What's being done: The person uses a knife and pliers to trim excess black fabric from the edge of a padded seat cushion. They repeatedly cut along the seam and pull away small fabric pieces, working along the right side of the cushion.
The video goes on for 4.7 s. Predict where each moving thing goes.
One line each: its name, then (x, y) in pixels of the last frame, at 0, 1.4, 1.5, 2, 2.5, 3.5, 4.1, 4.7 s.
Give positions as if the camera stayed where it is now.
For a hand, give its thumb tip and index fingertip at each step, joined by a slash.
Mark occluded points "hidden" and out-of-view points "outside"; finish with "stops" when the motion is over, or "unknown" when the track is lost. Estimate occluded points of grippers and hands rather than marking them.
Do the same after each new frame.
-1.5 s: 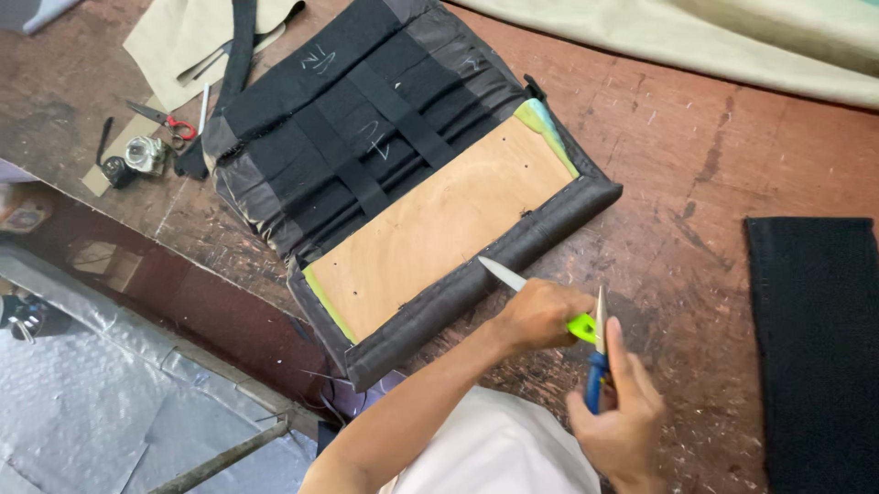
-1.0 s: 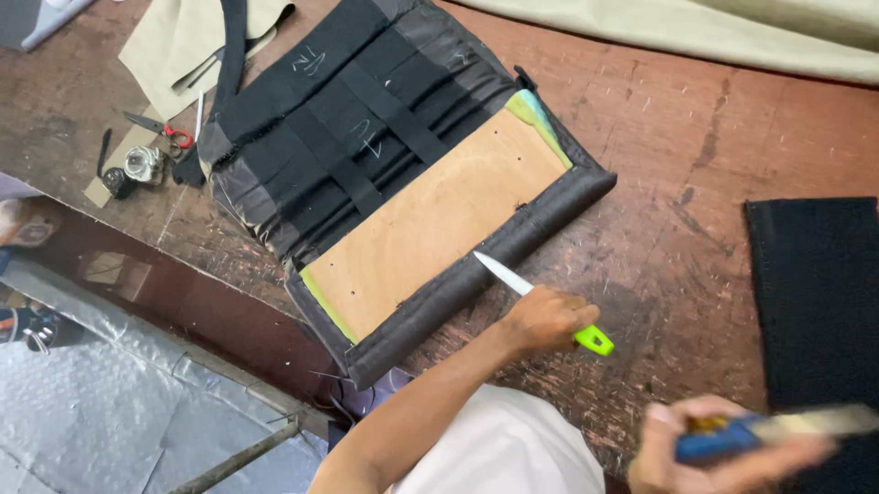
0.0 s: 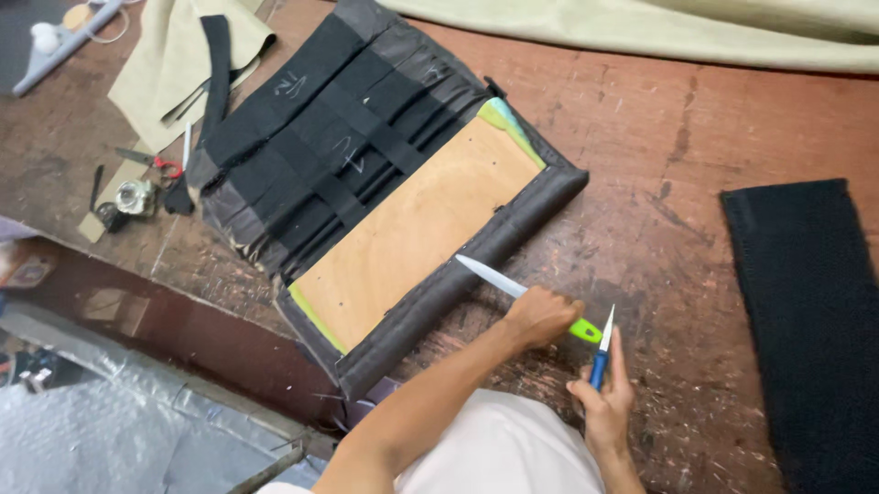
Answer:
green-handled knife: (529, 295) (526, 318) (525, 317) (516, 301) (509, 291) (523, 302) (524, 302) (514, 313)
blue and yellow needle-nose pliers: (603, 351) (652, 360) (654, 352) (644, 359) (562, 337) (608, 351) (618, 356) (642, 372)
left hand: (569, 321)/(569, 314) (576, 362)/(579, 347) (577, 359)/(577, 345) (566, 336)/(565, 327) (568, 318)/(561, 314) (576, 332)/(571, 322) (567, 331)/(565, 320) (557, 351)/(549, 348)
right hand: (583, 380)/(649, 336) (624, 389)/(666, 343) (625, 382)/(669, 333) (614, 391)/(661, 335) (572, 373)/(592, 342) (588, 390)/(642, 331) (583, 388)/(633, 338) (613, 398)/(658, 352)

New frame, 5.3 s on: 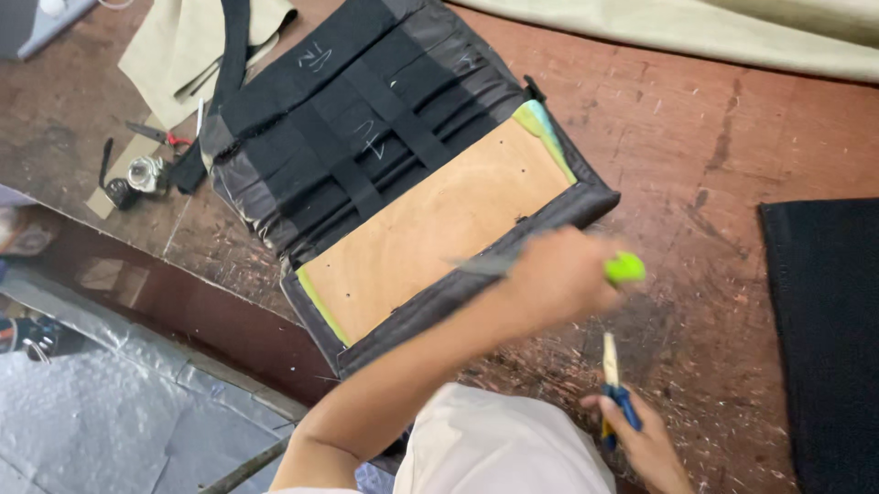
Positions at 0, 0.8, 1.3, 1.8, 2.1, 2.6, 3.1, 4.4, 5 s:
green-handled knife: (536, 266) (407, 237) (413, 242) (407, 243) (409, 245) (417, 247) (421, 252) (426, 258) (419, 252)
blue and yellow needle-nose pliers: (613, 388) (554, 338) (558, 345) (542, 357) (595, 357) (567, 344) (579, 352) (586, 341) (607, 354)
left hand: (604, 286)/(604, 273) (469, 210)/(462, 209) (474, 212)/(467, 214) (468, 213)/(460, 217) (470, 216)/(462, 218) (474, 221)/(472, 218) (480, 224)/(477, 220) (480, 223)/(475, 216) (473, 219)/(468, 214)
right hand: (603, 401)/(597, 395) (558, 357)/(561, 365) (548, 355)/(554, 356) (530, 366)/(530, 369) (574, 368)/(562, 363) (562, 359)/(573, 366) (568, 367)/(577, 371) (575, 356)/(580, 357) (587, 345)/(595, 337)

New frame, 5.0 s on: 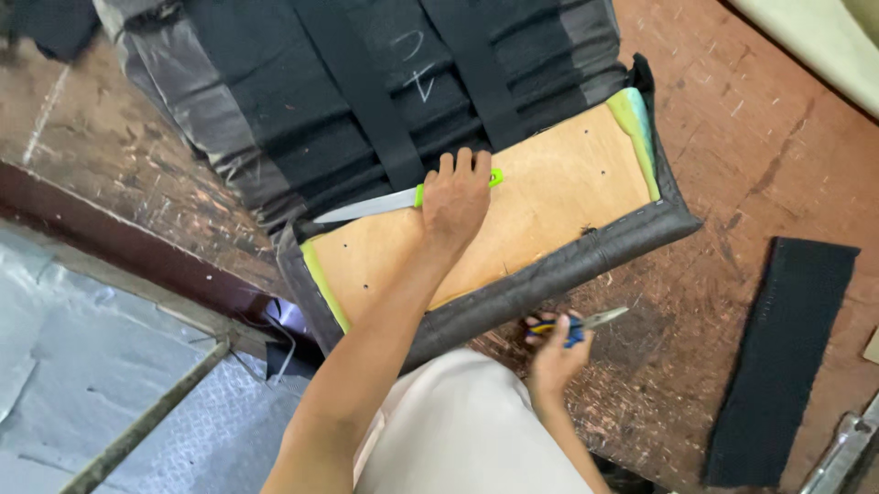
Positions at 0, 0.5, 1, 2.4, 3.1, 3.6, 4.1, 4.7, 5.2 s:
green-handled knife: (409, 198) (415, 196) (419, 198) (415, 193) (411, 199) (415, 205) (408, 265) (345, 321) (359, 344)
blue and yellow needle-nose pliers: (574, 325) (575, 308) (575, 308) (575, 293) (552, 356) (514, 361) (501, 349) (497, 368) (511, 370)
black padded seat cushion with plywood base: (401, 132) (401, 132) (401, 132) (401, 132) (401, 132) (401, 132) (415, 110) (393, 141) (397, 155)
left hand: (480, 171)/(477, 165) (484, 172)/(482, 163) (491, 175)/(487, 166) (486, 171)/(485, 163) (477, 192)/(486, 174) (491, 226)/(496, 210) (479, 266)/(470, 236) (404, 321)/(441, 291) (422, 342)/(448, 306)
right hand: (559, 316)/(564, 306) (563, 320)/(565, 324) (560, 319)/(561, 319) (561, 299)/(569, 298) (540, 359)/(540, 337) (502, 365)/(506, 348) (490, 352)/(495, 336) (483, 372)/(491, 355) (501, 374)/(502, 358)

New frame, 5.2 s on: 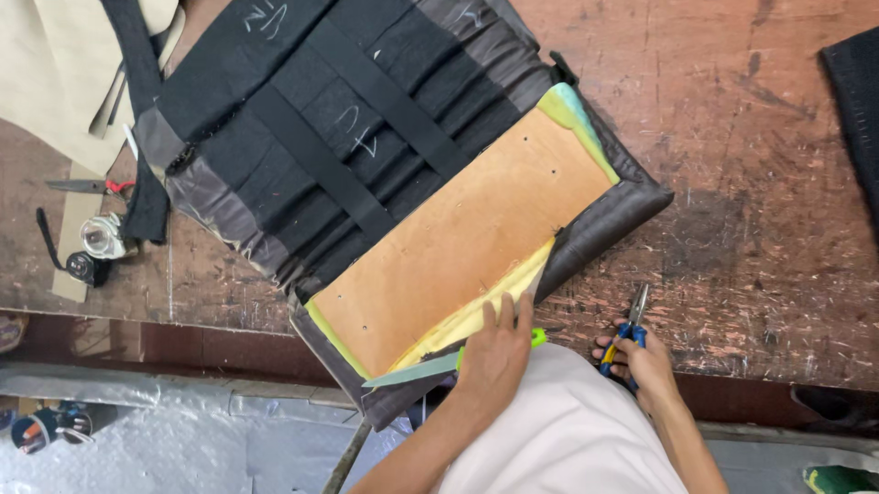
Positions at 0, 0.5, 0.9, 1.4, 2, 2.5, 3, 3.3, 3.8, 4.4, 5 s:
green-handled knife: (455, 361) (441, 301) (441, 295) (449, 279) (623, 277) (639, 244) (637, 244) (621, 254) (602, 252) (601, 245) (629, 254)
blue and yellow needle-nose pliers: (630, 331) (624, 330) (616, 326) (614, 330) (627, 355) outside (780, 325) (760, 335) (703, 307) (754, 306) (779, 273)
left hand: (511, 336)/(518, 293) (500, 264)/(499, 258) (504, 263)/(494, 255) (540, 274)/(537, 262) (701, 331)/(682, 322) (732, 247)/(692, 257) (712, 266)/(700, 260) (675, 288)/(674, 272) (654, 283)/(655, 268) (640, 286)/(632, 282) (682, 297)/(699, 278)
right hand: (621, 339)/(615, 323) (617, 338)/(611, 322) (610, 334)/(604, 317) (606, 336)/(601, 321) (633, 337)/(623, 329) (758, 350)/(857, 322) (731, 342)/(830, 309) (694, 342)/(780, 300) (671, 335)/(733, 284) (717, 324)/(776, 285) (739, 302)/(798, 247)

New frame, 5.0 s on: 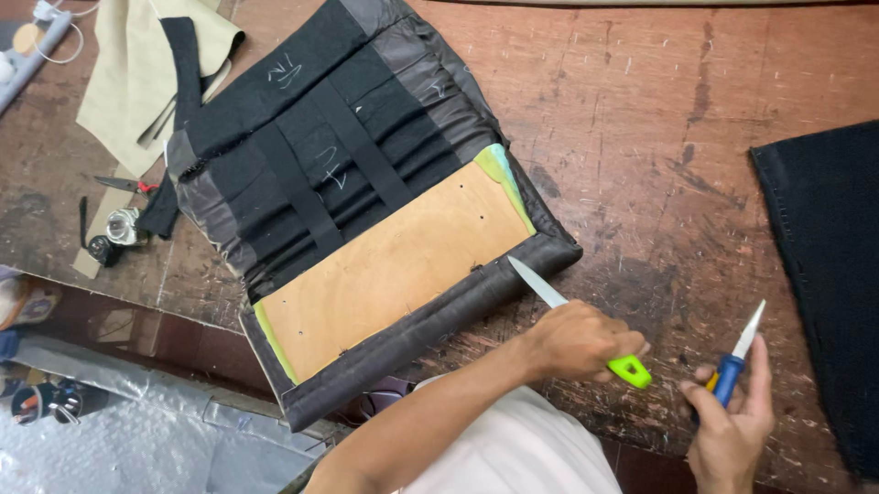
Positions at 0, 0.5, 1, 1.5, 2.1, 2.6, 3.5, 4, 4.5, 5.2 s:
green-handled knife: (574, 316) (566, 303) (575, 316) (565, 311) (567, 300) (564, 308) (584, 297) (583, 299) (575, 292) (569, 294)
blue and yellow needle-nose pliers: (732, 362) (808, 485) (744, 457) (656, 396) (683, 419) (710, 384) (735, 368) (741, 421) (668, 388) (727, 401)
left hand: (621, 366)/(636, 349) (614, 342)/(618, 332) (616, 361)/(619, 345) (609, 350)/(608, 338) (605, 329)/(606, 322) (587, 358)/(591, 354) (632, 349)/(636, 332) (628, 345)/(631, 335) (615, 330)/(617, 321) (579, 362)/(580, 355)
right hand: (689, 386)/(754, 339) (695, 409)/(810, 397) (657, 419)/(765, 412) (613, 423)/(695, 394) (621, 404)/(699, 389) (672, 393)/(737, 364) (695, 389)/(765, 342) (664, 403)/(776, 397) (621, 391)/(708, 376) (686, 413)/(763, 386)

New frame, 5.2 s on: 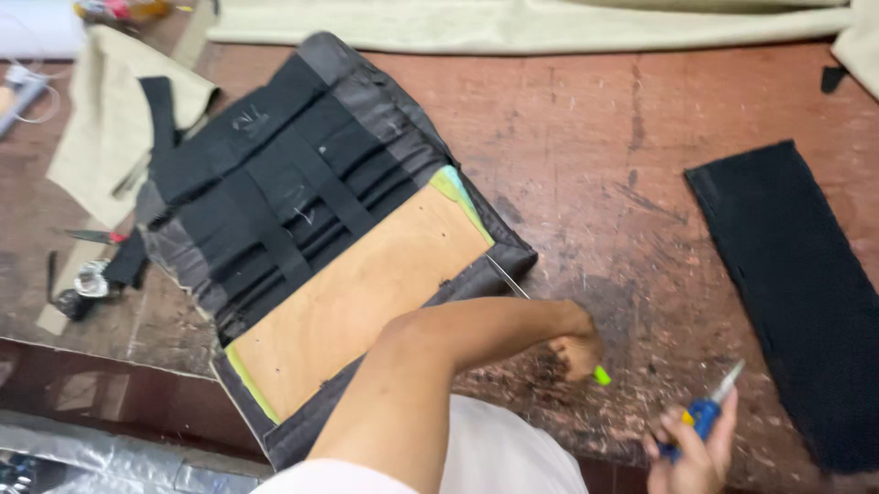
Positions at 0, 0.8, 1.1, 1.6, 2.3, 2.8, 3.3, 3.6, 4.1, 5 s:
green-handled knife: (547, 317) (557, 300) (544, 292) (558, 297) (548, 287) (544, 274) (534, 270) (520, 292) (569, 321) (617, 362)
blue and yellow needle-nose pliers: (705, 409) (707, 377) (737, 396) (759, 459) (603, 361) (598, 341) (642, 331) (666, 343) (680, 375) (547, 262)
left hand: (562, 384)/(563, 377) (605, 350)/(607, 335) (606, 319)/(587, 322) (604, 343)/(603, 330) (582, 330)/(587, 316) (569, 307)/(574, 296) (584, 309)/(573, 296) (550, 351)/(543, 342) (595, 378)/(603, 364) (457, 250)/(451, 256)
right hand: (668, 425)/(736, 391) (664, 407)/(734, 351) (667, 420)/(789, 374) (644, 402)/(726, 379) (589, 388)/(678, 357) (596, 371)/(682, 349) (598, 346)/(669, 315) (620, 357)/(694, 329) (664, 379)/(673, 352) (551, 275)/(548, 276)

